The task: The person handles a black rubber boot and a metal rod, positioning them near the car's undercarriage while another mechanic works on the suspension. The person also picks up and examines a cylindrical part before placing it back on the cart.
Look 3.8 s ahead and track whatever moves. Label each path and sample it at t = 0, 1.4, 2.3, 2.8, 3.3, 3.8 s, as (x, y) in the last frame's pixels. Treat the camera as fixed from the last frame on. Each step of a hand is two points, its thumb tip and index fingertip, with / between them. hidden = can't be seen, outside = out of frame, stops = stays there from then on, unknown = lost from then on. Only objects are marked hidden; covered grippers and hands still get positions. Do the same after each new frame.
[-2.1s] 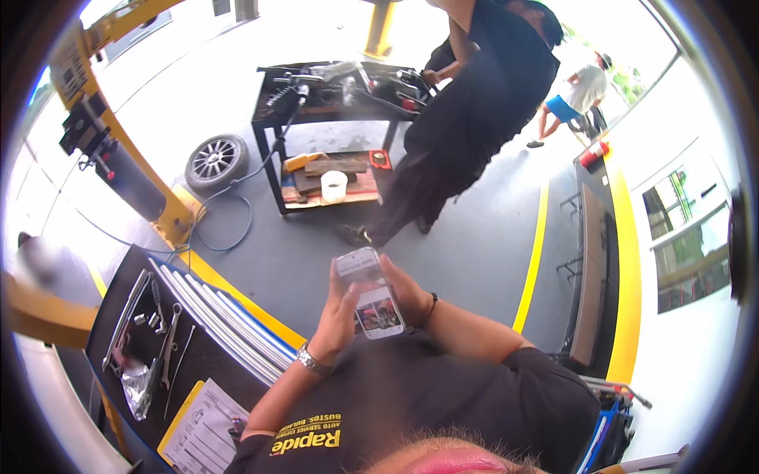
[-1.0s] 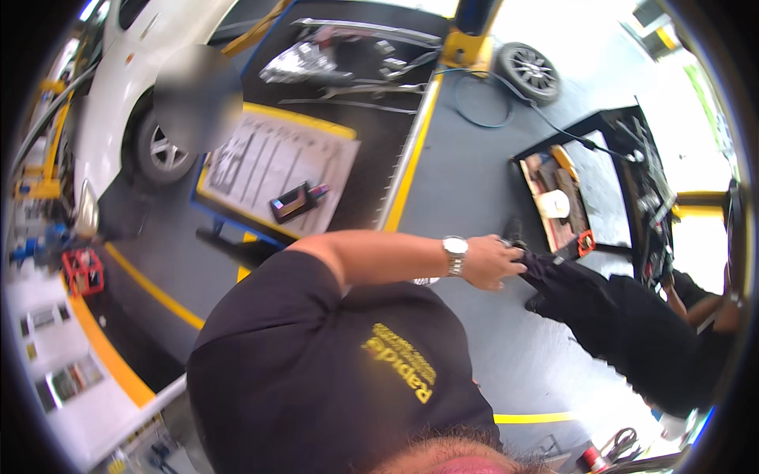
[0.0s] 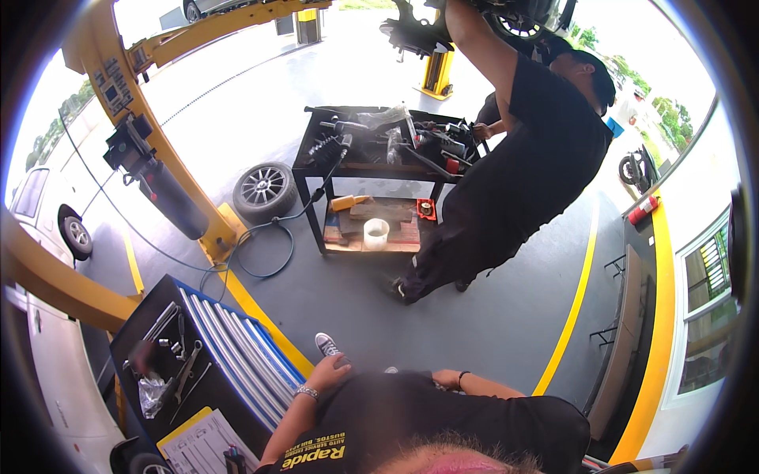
left hand: (348, 366)/(341, 353) (289, 141)/(294, 131) (325, 134)/(312, 131) stops
right hand: (427, 375)/(428, 384) (364, 252)/(365, 252) (338, 256)/(344, 267) (345, 266)/(351, 276) (357, 252)/(363, 261) (360, 242)/(362, 252)

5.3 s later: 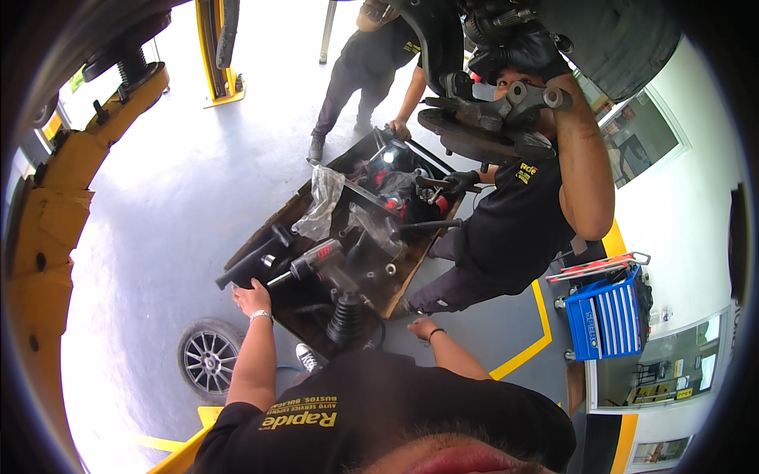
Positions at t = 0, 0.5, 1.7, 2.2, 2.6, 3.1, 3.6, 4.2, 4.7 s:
left hand: (253, 279)/(231, 286) (253, 280)/(231, 287) (253, 278)/(224, 285) (237, 327)/(219, 331) (253, 348)/(244, 346) (224, 331)/(220, 324) (237, 278)/(214, 270) (276, 288)/(259, 272) (286, 277)/(270, 263)
right hand: (406, 326)/(412, 328) (366, 274)/(367, 232) (419, 355)/(426, 358) (418, 340)/(422, 346) (415, 342)/(420, 344) (425, 361)/(425, 366) (434, 367)/(435, 360) (425, 341)/(425, 349) (425, 345)/(430, 348)

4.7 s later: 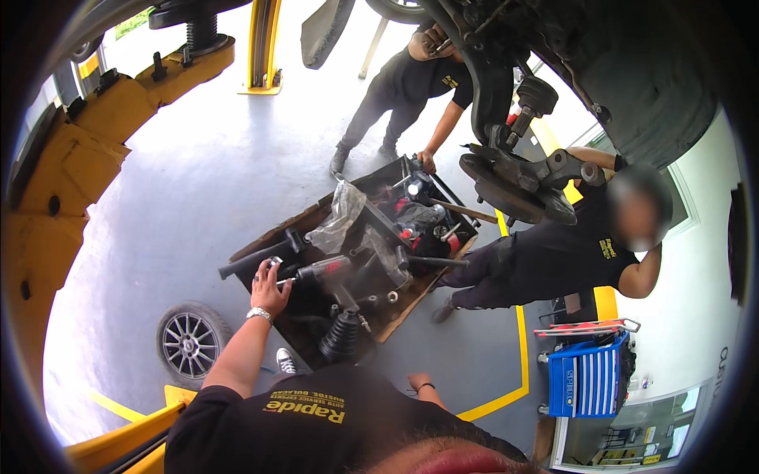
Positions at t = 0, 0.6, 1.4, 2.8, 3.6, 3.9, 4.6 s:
left hand: (289, 282)/(275, 264) (286, 281)/(275, 268) (286, 281)/(278, 274) (282, 279)/(281, 278) (516, 114)/(502, 111) (527, 83)/(515, 88) (512, 79)/(500, 85)
right hand: (407, 376)/(411, 379) (409, 391)/(413, 396) (394, 388)/(399, 390) (381, 394)/(380, 396) (386, 392)/(384, 395) (388, 388)/(385, 395) (395, 395)/(396, 398)

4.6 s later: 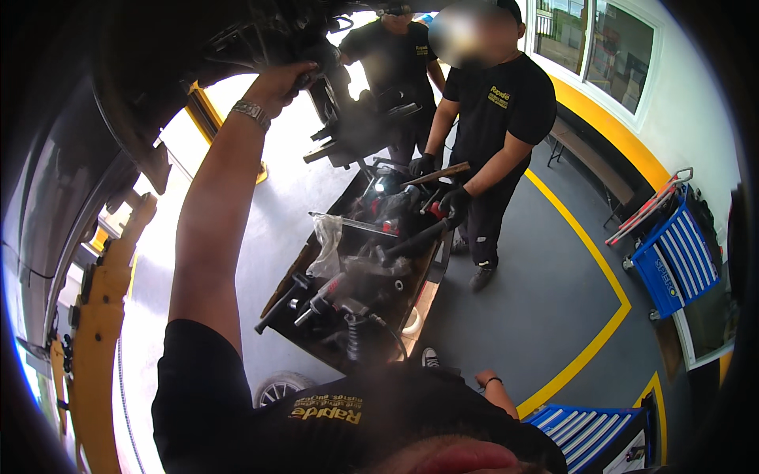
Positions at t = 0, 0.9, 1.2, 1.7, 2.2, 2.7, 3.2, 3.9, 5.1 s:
metal CV axle joint with splined end: (320, 59) (328, 64) (328, 63) (326, 61) (326, 61) (319, 64) (312, 69) (296, 74) (295, 77)
left hand: (313, 66)/(311, 78) (318, 80)/(313, 90) (309, 60)/(288, 52) (288, 180)/(279, 161) (275, 55)/(295, 43) (305, 48)/(314, 48) (301, 51)/(304, 51) (296, 53)/(299, 57) (434, 203)/(429, 201)
right hand: (475, 377)/(479, 379) (469, 359)/(472, 363) (477, 363)/(479, 365) (469, 356)/(473, 359) (488, 336)/(492, 340) (486, 319)/(487, 321) (483, 296)/(486, 299) (505, 300)/(507, 304) (465, 204)/(466, 208)

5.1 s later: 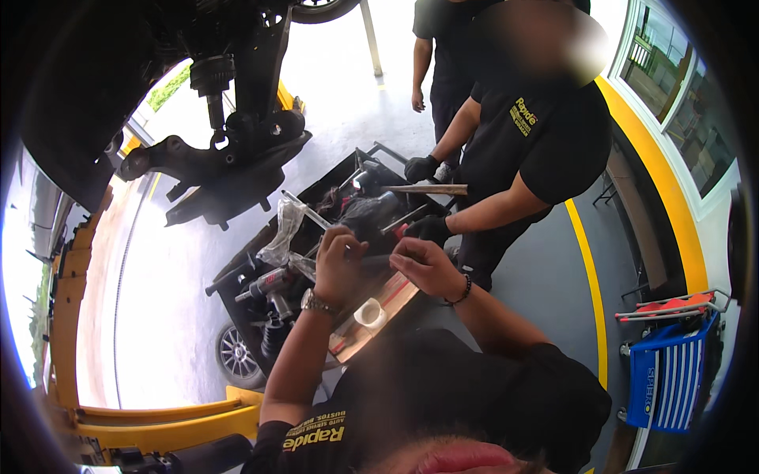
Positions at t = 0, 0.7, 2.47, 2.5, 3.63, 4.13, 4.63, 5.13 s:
left hand: (366, 243)/(356, 241) (360, 339)/(355, 331) (338, 357)/(345, 357) (339, 355)/(346, 354) (307, 370)/(320, 367) (244, 375)/(249, 378) (245, 360)/(252, 369) (250, 362)/(254, 370)
right hand: (394, 262)/(397, 266) (234, 57)/(225, 43) (478, 334)/(481, 330) (489, 341)/(493, 339) (466, 326)/(470, 331) (337, 103)/(340, 69) (307, 63)/(303, 44) (424, 267)/(424, 277)

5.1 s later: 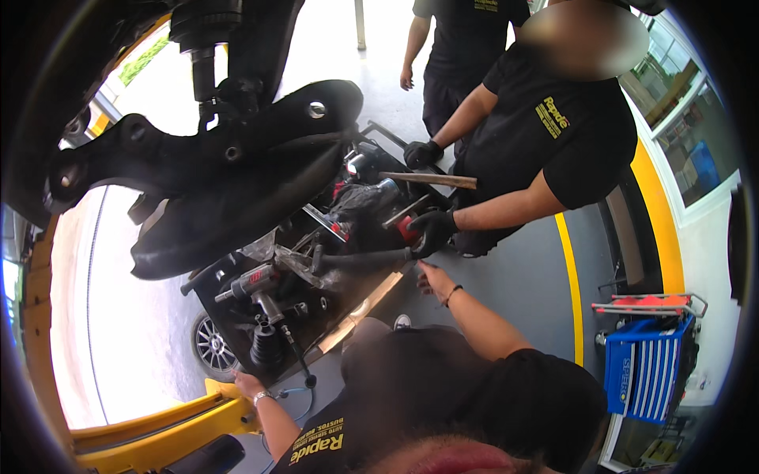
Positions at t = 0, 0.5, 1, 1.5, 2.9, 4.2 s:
left hand: (234, 367)/(238, 373) (239, 368)/(242, 375) (236, 370)/(239, 372) (237, 371)/(257, 362) (263, 369)/(255, 363) (250, 376)/(248, 373)
right hand: (420, 263)/(418, 273) (405, 268)/(397, 273) (380, 278)/(379, 278) (380, 281)/(383, 276) (398, 267)/(395, 272) (389, 281)/(386, 286)

